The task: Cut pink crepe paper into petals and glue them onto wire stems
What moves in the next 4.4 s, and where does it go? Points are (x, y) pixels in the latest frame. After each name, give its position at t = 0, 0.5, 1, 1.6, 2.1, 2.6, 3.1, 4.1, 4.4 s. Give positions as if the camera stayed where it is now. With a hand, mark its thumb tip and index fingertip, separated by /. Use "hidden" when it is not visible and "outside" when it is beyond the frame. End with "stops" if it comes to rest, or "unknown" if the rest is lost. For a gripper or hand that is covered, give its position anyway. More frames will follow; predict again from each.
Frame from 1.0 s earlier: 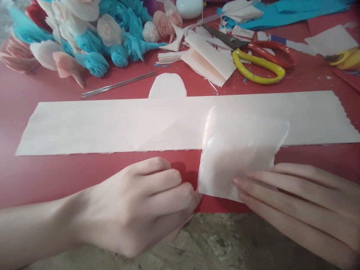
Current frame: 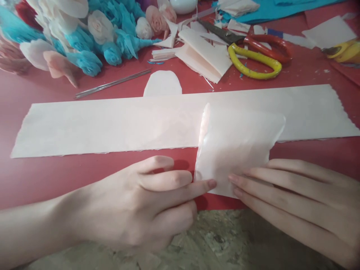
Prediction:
left hand: (183, 214)/(190, 205) (181, 213)/(208, 199) (198, 205)/(221, 193) (237, 191)/(234, 188) (220, 171)/(248, 165) (221, 171)/(239, 133) (223, 171)/(234, 125) (222, 170)/(239, 127) (220, 171)/(243, 130)
right hand: (277, 215)/(233, 201) (267, 201)/(244, 199) (287, 182)/(251, 195) (272, 200)/(255, 206) (264, 202)/(254, 206) (272, 204)/(250, 206) (265, 187)/(247, 173) (263, 152)/(263, 113) (241, 169)/(247, 125)

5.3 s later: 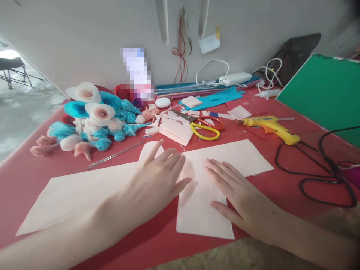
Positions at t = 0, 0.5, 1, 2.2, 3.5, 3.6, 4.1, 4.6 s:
folded pale pink crepe paper: (202, 195) (200, 196) (197, 196) (187, 196) (176, 178) (180, 181) (180, 166) (189, 148)
left hand: (189, 181)/(186, 165) (182, 175)/(192, 160) (181, 179)/(190, 162) (191, 165)/(182, 177) (181, 146)/(172, 167) (184, 149)/(172, 171) (169, 129)/(164, 153) (180, 143)/(179, 161)
right hand: (213, 199)/(204, 169) (204, 168)/(203, 161) (203, 175)/(199, 165) (207, 167)/(192, 160) (222, 164)/(225, 181) (215, 161)/(211, 177) (218, 160)/(210, 165) (201, 148)/(199, 154)

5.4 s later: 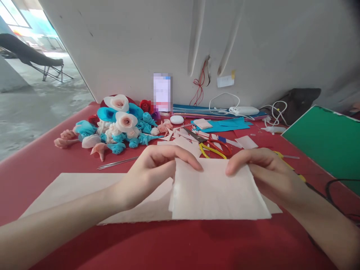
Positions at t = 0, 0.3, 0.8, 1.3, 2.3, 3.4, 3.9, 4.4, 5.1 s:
folded pale pink crepe paper: (217, 190) (217, 197) (218, 222) (221, 223) (212, 216) (211, 218) (204, 206) (214, 202) (233, 175)
left hand: (183, 163)/(202, 171) (182, 166)/(202, 179) (177, 187)/(204, 211) (179, 190)/(204, 208) (190, 183)/(196, 211) (197, 188)/(204, 215) (189, 172)/(196, 197) (199, 193)/(216, 197) (192, 166)/(190, 186)
right hand: (233, 166)/(228, 174) (236, 172)/(235, 184) (248, 191)/(247, 217) (240, 191)/(244, 206) (246, 196)/(243, 228) (229, 175)/(227, 186) (243, 169)/(245, 185) (214, 170)/(218, 184) (233, 151)/(233, 157)

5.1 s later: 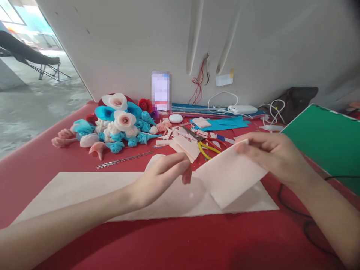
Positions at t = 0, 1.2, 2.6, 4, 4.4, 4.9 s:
folded pale pink crepe paper: (231, 173) (203, 167) (218, 191) (215, 222) (214, 200) (214, 195)
left hand: (190, 164)/(188, 184) (197, 164)/(189, 184) (185, 174)/(200, 193) (204, 200)/(202, 228) (200, 184)/(199, 209) (204, 191)/(213, 201)
right hand: (231, 149)/(231, 155) (210, 167)/(196, 158) (230, 177)/(229, 193) (212, 198)/(214, 230) (231, 165)/(244, 186) (208, 173)/(214, 188)

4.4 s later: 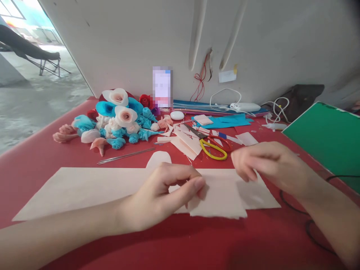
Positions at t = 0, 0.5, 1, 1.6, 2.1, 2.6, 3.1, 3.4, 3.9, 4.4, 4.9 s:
folded pale pink crepe paper: (217, 197) (216, 192) (230, 191) (200, 170) (201, 160) (196, 156) (195, 158) (194, 161) (195, 159) (221, 182) (215, 168)
left hand: (203, 180)/(201, 205) (206, 188)/(215, 198) (208, 196)/(196, 212) (206, 180)/(201, 200) (193, 164)/(196, 165) (199, 168)/(202, 147) (201, 171)/(193, 134) (199, 167)/(200, 168) (198, 164)/(201, 166) (208, 182)/(217, 181) (197, 159)/(201, 161)
right hand: (234, 162)/(248, 183) (211, 170)/(216, 185) (219, 172)/(222, 180) (204, 188)/(204, 197) (200, 172)/(208, 186) (197, 186)/(199, 189) (197, 176)/(199, 190) (199, 179)/(207, 193) (199, 177)/(211, 198) (209, 179)/(218, 196) (207, 174)/(217, 190)

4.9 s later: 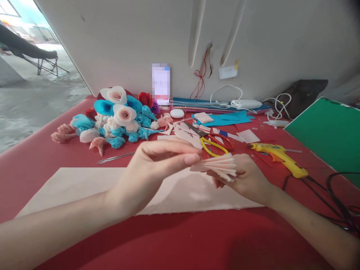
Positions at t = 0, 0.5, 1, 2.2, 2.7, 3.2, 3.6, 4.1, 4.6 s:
folded pale pink crepe paper: (217, 167) (205, 155) (205, 167) (192, 187) (187, 161) (161, 127) (161, 129) (163, 131) (163, 132)
scissors with yellow and red handles: (209, 140) (209, 140) (209, 140) (207, 139) (229, 131) (209, 165) (206, 169) stops
left hand: (198, 157)/(202, 160) (203, 169)/(212, 164) (204, 178)/(200, 128) (204, 191)/(206, 197) (198, 162)/(185, 177) (173, 127)/(163, 150) (174, 126)/(160, 150) (177, 130)/(164, 153) (175, 129)/(163, 153)
right hand: (208, 173)/(219, 189) (203, 176)/(219, 205) (211, 162)/(220, 188) (206, 140)/(206, 134) (215, 126)/(216, 130) (201, 179)/(192, 176) (199, 182)/(194, 178) (203, 179)/(194, 176) (204, 179)/(198, 178)

